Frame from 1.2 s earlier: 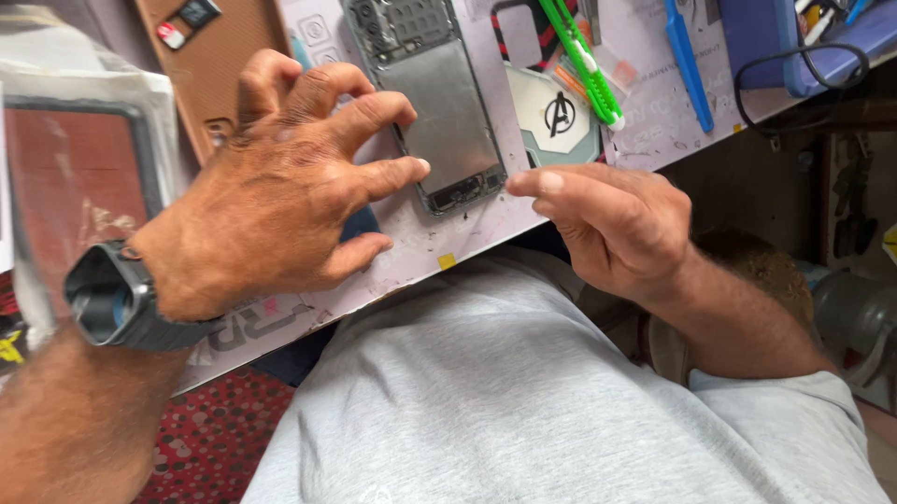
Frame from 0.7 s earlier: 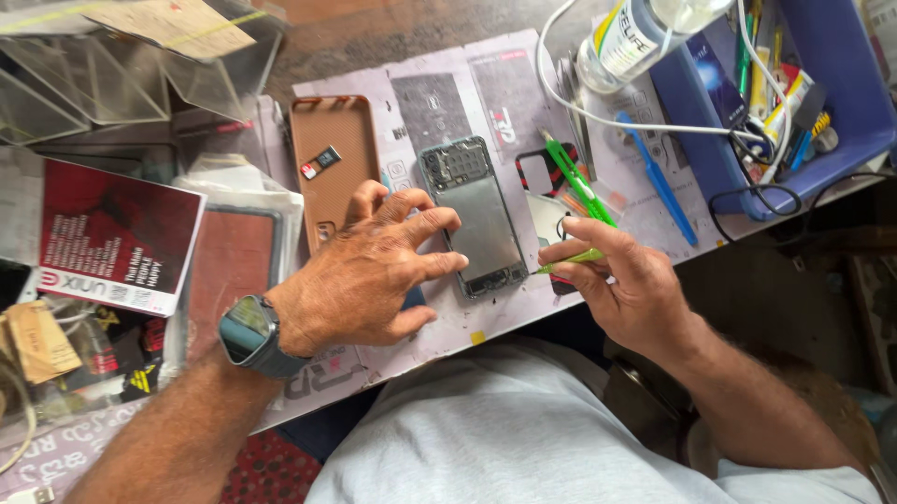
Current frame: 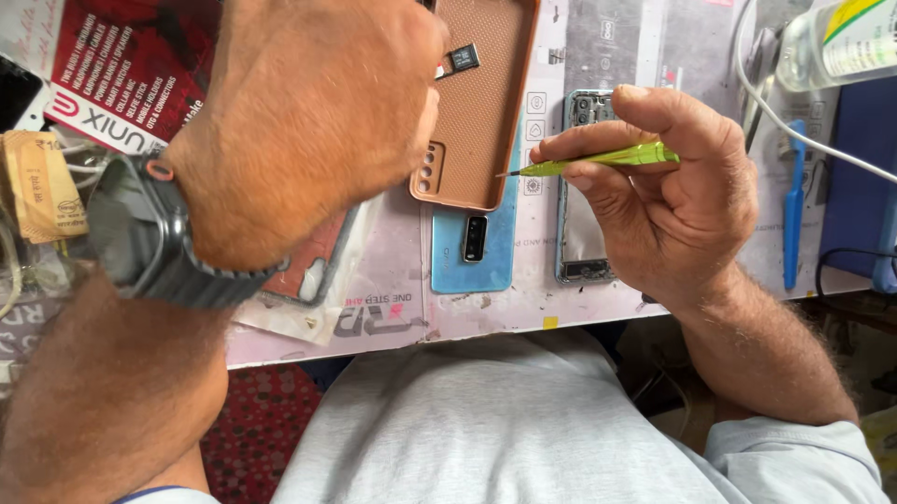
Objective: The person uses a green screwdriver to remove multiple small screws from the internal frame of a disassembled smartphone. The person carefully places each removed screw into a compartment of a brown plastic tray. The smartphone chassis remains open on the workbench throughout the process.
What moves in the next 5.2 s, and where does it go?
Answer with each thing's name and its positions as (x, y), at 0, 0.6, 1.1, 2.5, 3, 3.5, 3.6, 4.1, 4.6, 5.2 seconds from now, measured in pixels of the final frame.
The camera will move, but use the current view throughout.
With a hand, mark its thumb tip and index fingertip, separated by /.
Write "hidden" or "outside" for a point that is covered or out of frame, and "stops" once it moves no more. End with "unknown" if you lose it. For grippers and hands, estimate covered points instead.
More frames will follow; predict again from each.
green precision screwdriver: (605, 160) outside (467, 63) (549, 52) (589, 34) (665, 1) (665, 5) (679, 4) (677, 29) (694, 91)
left hand: (408, 79)/(391, 74) (401, 126)/(371, 115) (398, 122)/(368, 113) (402, 105)/(373, 90) (449, 115)/(441, 109) (517, 147)/(525, 112) (523, 141)/(529, 114) (528, 129)/(523, 123) (523, 134)/(513, 130) (537, 141)/(527, 144)
right hand: (580, 166)/(627, 96) (565, 11)/outside (481, 68)/(470, 40) (535, 74)/outside (576, 49)/outside (667, 13)/outside (665, 10)/outside (682, 18)/outside (671, 37)/outside (659, 139)/(825, 49)

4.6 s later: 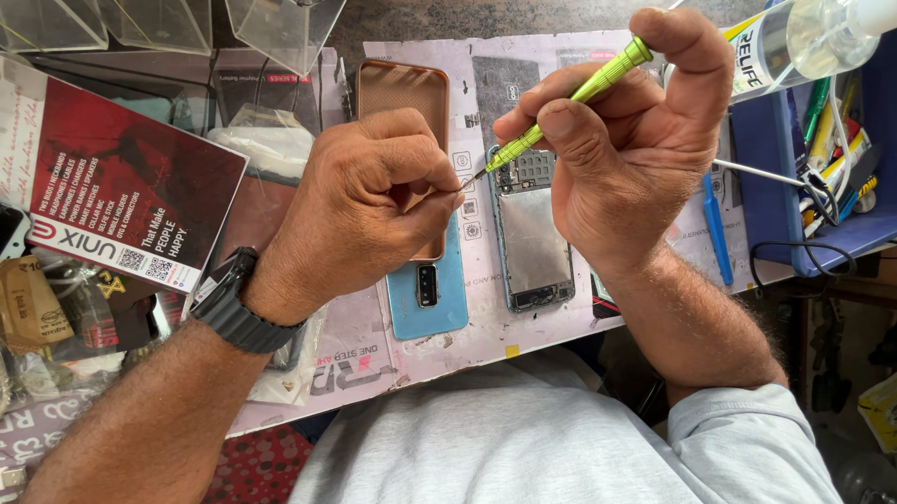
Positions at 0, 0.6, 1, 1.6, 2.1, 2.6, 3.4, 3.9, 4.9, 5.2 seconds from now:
green precision screwdriver: (565, 108) (587, 155) (610, 232) (641, 294) (642, 298) (613, 296) (636, 293) (662, 296) (636, 294) (631, 303)
left hand: (461, 201)/(451, 200) (473, 206)/(464, 211) (490, 236)/(486, 231) (480, 262)/(476, 261) (473, 260)/(463, 259) (451, 273)/(461, 260) (475, 264)/(492, 248) (468, 267)/(491, 247) (451, 265)/(469, 249) (448, 267)/(468, 246)
right hand: (561, 115)/(639, 38) (572, 192)/(671, 119) (598, 245)/(688, 197) (628, 301)/(704, 280) (627, 306)/(698, 282) (608, 306)/(668, 271) (624, 306)/(691, 271) (657, 305)/(721, 274) (627, 304)/(698, 283) (619, 308)/(698, 286)

